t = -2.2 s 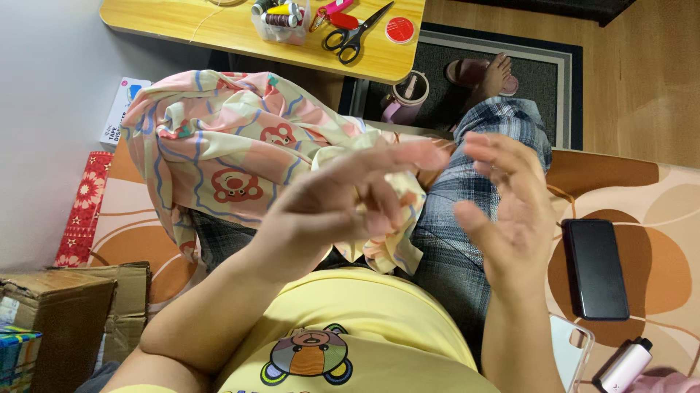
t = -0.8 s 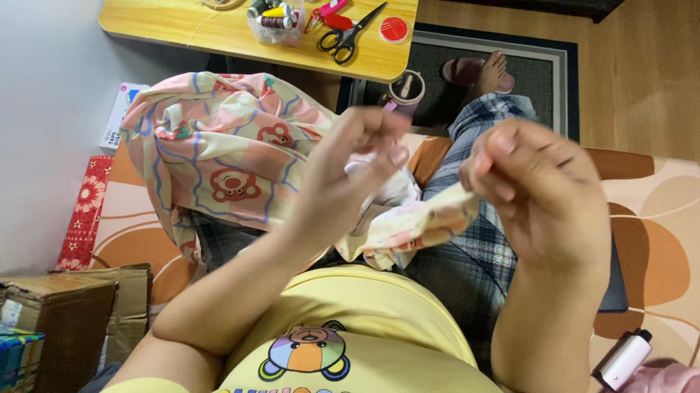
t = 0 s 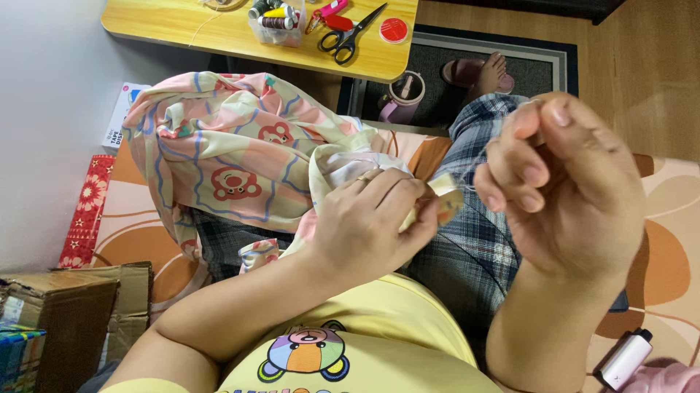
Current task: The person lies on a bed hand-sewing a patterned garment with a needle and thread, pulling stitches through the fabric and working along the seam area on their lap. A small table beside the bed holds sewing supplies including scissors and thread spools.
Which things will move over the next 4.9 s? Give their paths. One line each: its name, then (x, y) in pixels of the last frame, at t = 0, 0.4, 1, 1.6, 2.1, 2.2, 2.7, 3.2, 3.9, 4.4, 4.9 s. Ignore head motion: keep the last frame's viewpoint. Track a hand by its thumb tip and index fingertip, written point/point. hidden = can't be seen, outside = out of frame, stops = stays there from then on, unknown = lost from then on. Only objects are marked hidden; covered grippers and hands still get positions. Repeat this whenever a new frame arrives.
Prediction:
needle with white thread: (472, 188) (471, 176) (433, 204) (466, 186) (423, 205) (416, 204) (446, 195) (454, 198) (467, 201) (462, 187) (489, 196)
left hand: (433, 203)/(422, 198) (417, 206)/(412, 199) (321, 232)/(324, 229) (334, 189)/(333, 172) (399, 207)/(393, 200) (385, 201)/(376, 197) (415, 203)/(409, 187) (396, 203)/(390, 194) (380, 190)/(382, 194) (404, 197)/(402, 200) (352, 159)/(341, 167)
right hand: (571, 109)/(528, 141) (566, 114)/(541, 150) (445, 171)/(459, 205) (509, 155)/(504, 182) (484, 174)/(453, 185) (481, 171)/(463, 191) (484, 180)/(462, 188) (478, 176)/(466, 195) (496, 182)/(491, 192) (528, 182)/(506, 189) (546, 172)/(526, 208)

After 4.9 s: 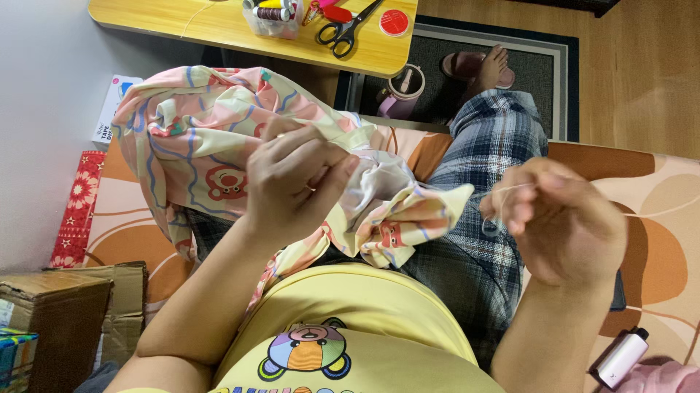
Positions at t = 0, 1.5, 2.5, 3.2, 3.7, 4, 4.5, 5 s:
pink and cream bear-print garment: (268, 162) (287, 165) (272, 163) (272, 163) (271, 162) (271, 163) (272, 163) (258, 155)
needle with white thread: (492, 199) (460, 194) (439, 197) (471, 190) (466, 201) (477, 198) (500, 211) (454, 211)
left hand: (352, 159)/(340, 167) (285, 120)/(279, 136) (420, 217)/(410, 202) (399, 196)/(391, 194) (370, 174)/(357, 172) (374, 183)/(364, 179) (386, 200)/(379, 200) (335, 172)/(336, 175)
right hand: (551, 174)/(529, 210) (464, 202)/(469, 182) (456, 197)/(444, 205) (474, 193)/(482, 187) (504, 201)/(496, 198) (491, 210)/(514, 203) (543, 185)/(507, 201) (499, 198)/(473, 173)

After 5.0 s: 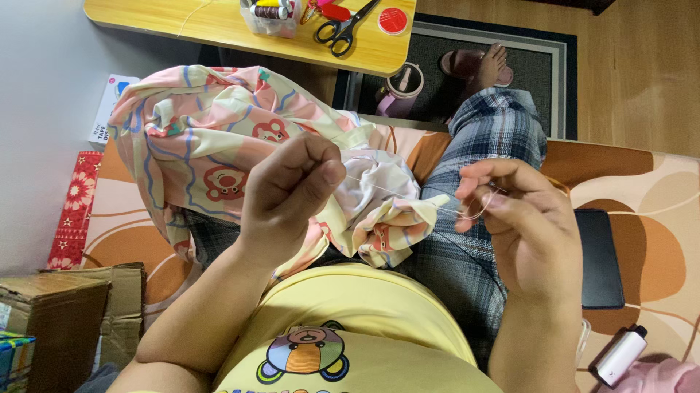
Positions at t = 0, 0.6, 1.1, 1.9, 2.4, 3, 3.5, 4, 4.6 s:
pink and cream bear-print garment: (257, 155) (270, 163) (269, 163) (262, 158) (271, 163) (269, 163) (270, 163) (270, 163) (259, 160)
needle with white thread: (454, 211) (488, 213) (450, 207) (467, 211) (476, 201) (470, 194) (481, 195) (463, 200) (430, 209)
left hand: (334, 172)/(335, 175) (377, 190)/(372, 191) (372, 194)/(367, 193) (353, 173)/(342, 173) (312, 142)/(304, 144) (409, 209)/(414, 181) (419, 198)/(420, 201) (429, 213)/(430, 211) (329, 141)/(341, 149)
right hand: (500, 197)/(473, 172) (502, 208)/(505, 167) (465, 221)/(455, 162) (474, 202)/(468, 170) (521, 182)/(519, 177) (499, 192)/(486, 181) (514, 191)/(504, 182) (494, 189)/(484, 169) (497, 191)/(455, 177)

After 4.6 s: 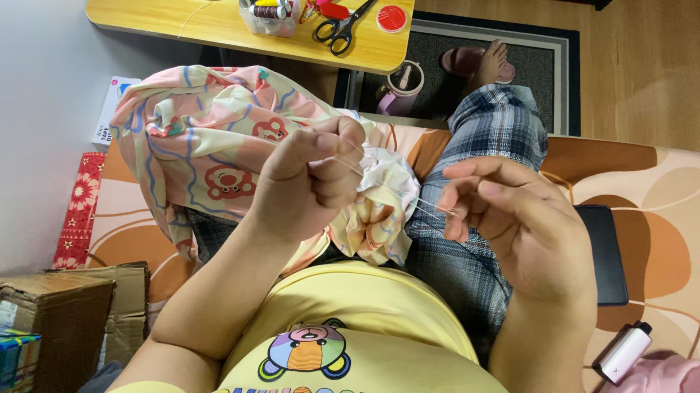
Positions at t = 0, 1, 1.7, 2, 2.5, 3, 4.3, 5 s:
pink and cream bear-print garment: (258, 158) (269, 162) (262, 156) (269, 160) (272, 163) (270, 163) (265, 155) (267, 157)
needle with white thread: (429, 205) (432, 194) (461, 177) (470, 169) (471, 182) (457, 187) (459, 207) (459, 196)
left hand: (327, 139)/(340, 146) (312, 161)/(301, 121) (339, 173)/(342, 162) (352, 193)/(355, 191) (304, 171)/(302, 164) (299, 159)/(287, 166) (320, 182)/(315, 182) (322, 192)/(322, 192)
right hand: (496, 187)/(455, 174) (462, 194)/(452, 172) (501, 183)/(501, 143) (503, 184)/(509, 134) (483, 189)/(482, 156) (468, 203)/(459, 137) (481, 206)/(444, 167) (468, 223)/(478, 125)

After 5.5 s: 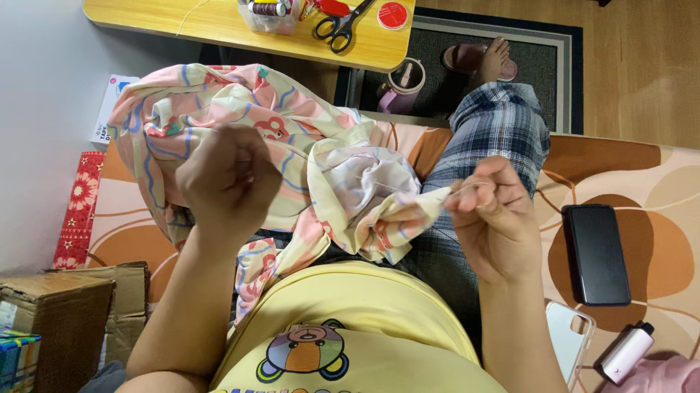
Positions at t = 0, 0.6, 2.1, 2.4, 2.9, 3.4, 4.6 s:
needle with white thread: (465, 188) (464, 209) (435, 229) (421, 220) (442, 209) (435, 228) (476, 213)
left hand: (260, 154)/(259, 154) (370, 201)/(375, 189) (401, 222)/(396, 216) (392, 213)/(386, 210) (382, 211)/(380, 210) (388, 220)/(383, 216) (423, 225)/(424, 206)
right hand: (489, 201)/(482, 179) (486, 203)/(465, 190) (439, 229)/(434, 217) (445, 227)/(437, 230) (527, 173)/(505, 181) (480, 206)/(468, 213) (514, 193)/(493, 210)

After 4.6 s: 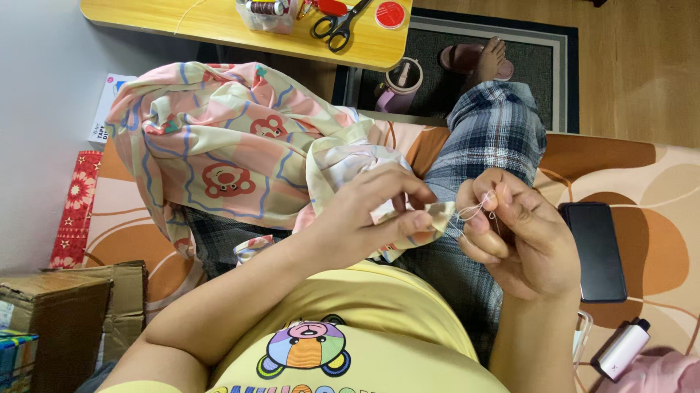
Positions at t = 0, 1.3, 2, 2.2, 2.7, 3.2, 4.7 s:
needle with white thread: (474, 210) (418, 205) (459, 212) (485, 201) (488, 208) (502, 230) (492, 205)
left hand: (421, 222)/(422, 203) (382, 207)/(386, 204) (347, 217)/(342, 217) (319, 205)/(316, 206) (348, 202)/(346, 200) (309, 269)/(306, 267) (433, 232)/(426, 211)
right hand: (511, 189)/(491, 207) (448, 217)/(445, 206) (503, 189)/(490, 211) (529, 179)/(512, 201) (541, 186)/(518, 211) (584, 196)/(559, 228) (547, 188)/(524, 212)

